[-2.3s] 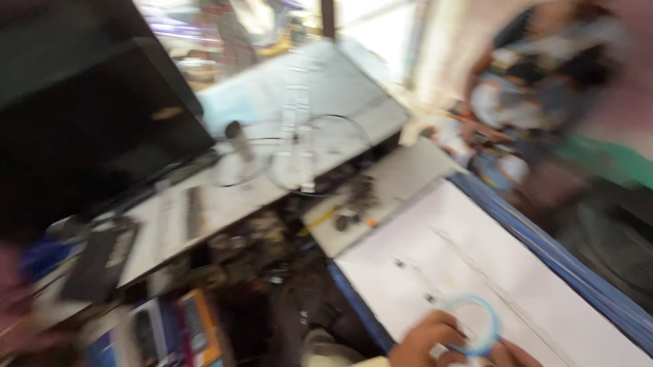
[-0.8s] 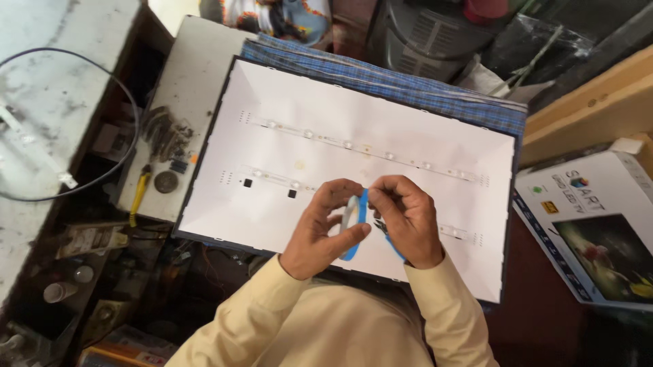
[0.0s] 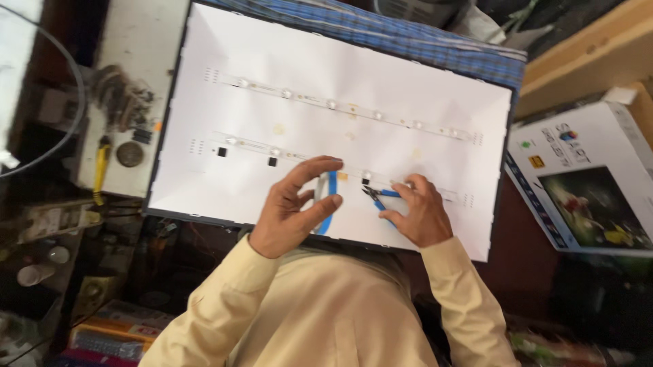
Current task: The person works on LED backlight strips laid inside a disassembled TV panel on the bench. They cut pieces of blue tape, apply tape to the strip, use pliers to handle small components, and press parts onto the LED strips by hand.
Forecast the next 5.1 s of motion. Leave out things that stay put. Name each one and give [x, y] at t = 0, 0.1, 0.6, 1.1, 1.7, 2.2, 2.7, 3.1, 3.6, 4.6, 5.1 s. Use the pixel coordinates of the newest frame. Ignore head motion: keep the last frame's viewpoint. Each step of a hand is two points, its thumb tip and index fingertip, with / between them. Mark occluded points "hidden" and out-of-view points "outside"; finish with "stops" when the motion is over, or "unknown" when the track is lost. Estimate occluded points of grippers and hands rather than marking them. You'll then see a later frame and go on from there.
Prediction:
blue tape roll: [325, 202] [324, 202] [320, 204] [295, 219] [285, 237] [286, 243] [284, 242] [269, 235] [294, 229] [275, 234] [270, 209]
blue-handled cutting pliers: [383, 198] [381, 198] [392, 192] [355, 205] [342, 212] [347, 212] [339, 212] [366, 199] [412, 202] stops
left hand: [339, 201]/[340, 168] [337, 201]/[340, 168] [334, 211]/[337, 170] [314, 237]/[319, 187] [305, 250]/[312, 203] [306, 257]/[317, 208] [304, 254]/[313, 206] [286, 249]/[290, 190] [305, 253]/[308, 185] [298, 262]/[298, 250] [287, 233]/[279, 227]
right hand: [383, 216]/[395, 190] [380, 218]/[392, 192] [391, 205]/[380, 184] [336, 218]/[336, 194] [324, 227]/[328, 207] [326, 230]/[329, 211] [316, 228]/[315, 201] [364, 211]/[363, 189] [332, 198]/[329, 199] [313, 199]/[309, 199] [359, 158]/[350, 159]

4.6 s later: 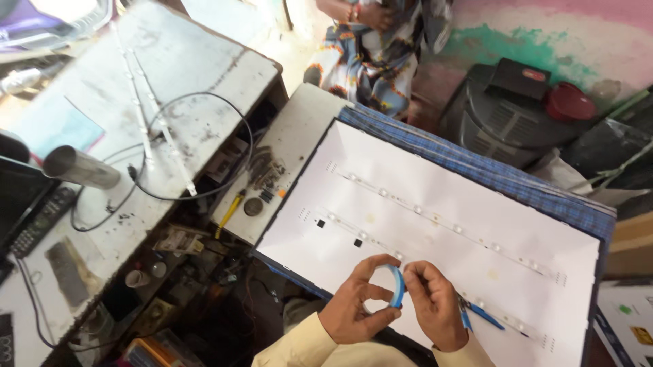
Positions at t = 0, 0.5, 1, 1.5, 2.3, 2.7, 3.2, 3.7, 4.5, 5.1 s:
blue tape roll: [384, 290] [362, 277] [340, 252] stops
small piece of blue tape: hidden [436, 252] hidden hidden [458, 245] [429, 277] [427, 276] [430, 275] stops
left hand: [397, 318]/[398, 309] [377, 299]/[372, 292] [367, 276]/[356, 259] [407, 254]/[407, 253] [422, 251]/[426, 252] [418, 263]/[424, 265] [420, 267]/[426, 272] [423, 267]/[427, 271] [425, 269]/[430, 273] [429, 275]/[431, 276]
right hand: [408, 276]/[404, 275] [450, 255]/[441, 254] [449, 278]/[451, 277] [439, 248]/[450, 230] [451, 259]/[460, 249] [437, 280]/[436, 280] [434, 278]/[434, 277] [433, 280]/[437, 280] [448, 282]/[442, 275] [442, 284]/[442, 279]

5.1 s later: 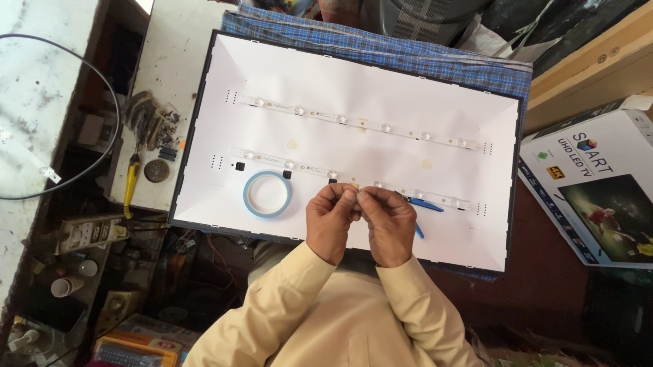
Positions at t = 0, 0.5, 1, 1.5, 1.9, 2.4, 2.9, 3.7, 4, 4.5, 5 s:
left hand: [351, 192]/[354, 192] [343, 194]/[348, 196] stops
right hand: [365, 198]/[365, 192] [360, 200]/[358, 193] [357, 199]/[356, 193] [353, 204]/[351, 200] [355, 203]/[351, 197] [353, 200]/[352, 194] [351, 201]/[351, 196] [354, 200]/[354, 194] [355, 202]/[354, 193] [349, 204]/[351, 199] [353, 204]/[354, 201]

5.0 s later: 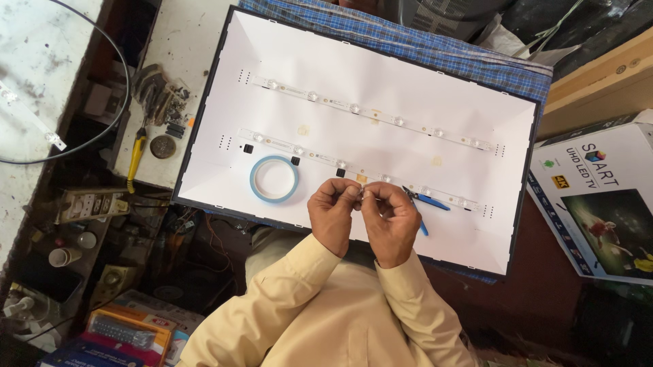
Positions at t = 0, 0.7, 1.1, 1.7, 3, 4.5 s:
small piece of blue tape: [362, 191] [365, 192] [370, 230] hidden hidden [329, 253]
left hand: [355, 187]/[356, 188] [357, 189]/[360, 190] [339, 180]/[344, 182] [345, 177]/[349, 172] [354, 168]/[369, 149] [336, 163]/[341, 158]
right hand: [366, 194]/[366, 190] [366, 195]/[369, 195] [375, 223]/[366, 225] [325, 258]/[325, 252] [389, 190]/[396, 196] [359, 183]/[362, 179]

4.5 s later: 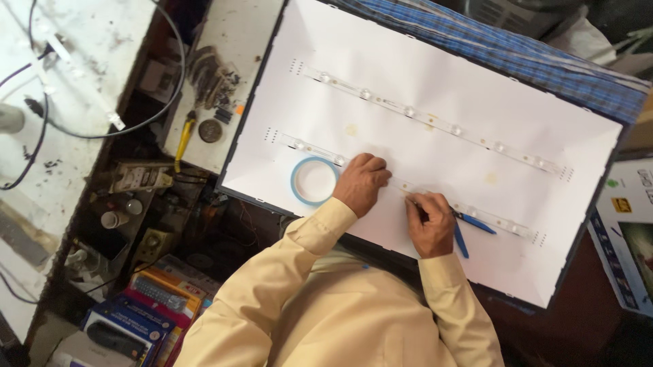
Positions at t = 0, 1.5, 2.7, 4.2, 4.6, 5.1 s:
right hand: [408, 200]/[412, 196] [406, 195]/[408, 191] [412, 179]/[414, 175] [409, 177]/[408, 172] [411, 179]/[413, 170] [403, 179]/[405, 172]

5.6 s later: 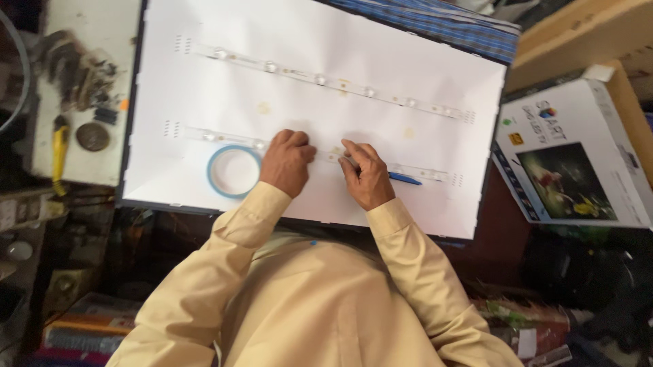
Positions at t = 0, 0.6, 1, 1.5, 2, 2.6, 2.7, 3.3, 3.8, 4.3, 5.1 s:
blue tape roll: [235, 171] [235, 171] [235, 171] [235, 171] [235, 171] [235, 169] [235, 170] [216, 178] outside outside hidden
blue-handled cutting pliers: [398, 178] [398, 178] [398, 178] [398, 178] [398, 178] [390, 183] [389, 182] [410, 185] [337, 168] [251, 185] [34, 248]
left hand: [314, 151]/[320, 150] [324, 154]/[329, 151] [325, 152]/[330, 148] [314, 151]/[323, 150] [300, 157]/[309, 153] [268, 191]/[249, 180] [262, 196]/[245, 187] [230, 205]/[221, 201] outside outside outside
right hand: [338, 156]/[340, 136] [391, 198]/[408, 174] [429, 175]/[431, 161] [425, 176]/[423, 166] [420, 182]/[420, 175] [381, 202]/[402, 178] [382, 203]/[401, 179] [417, 195]/[404, 175] [324, 172]/[311, 164] [211, 208]/[198, 182] [53, 312]/[5, 270]

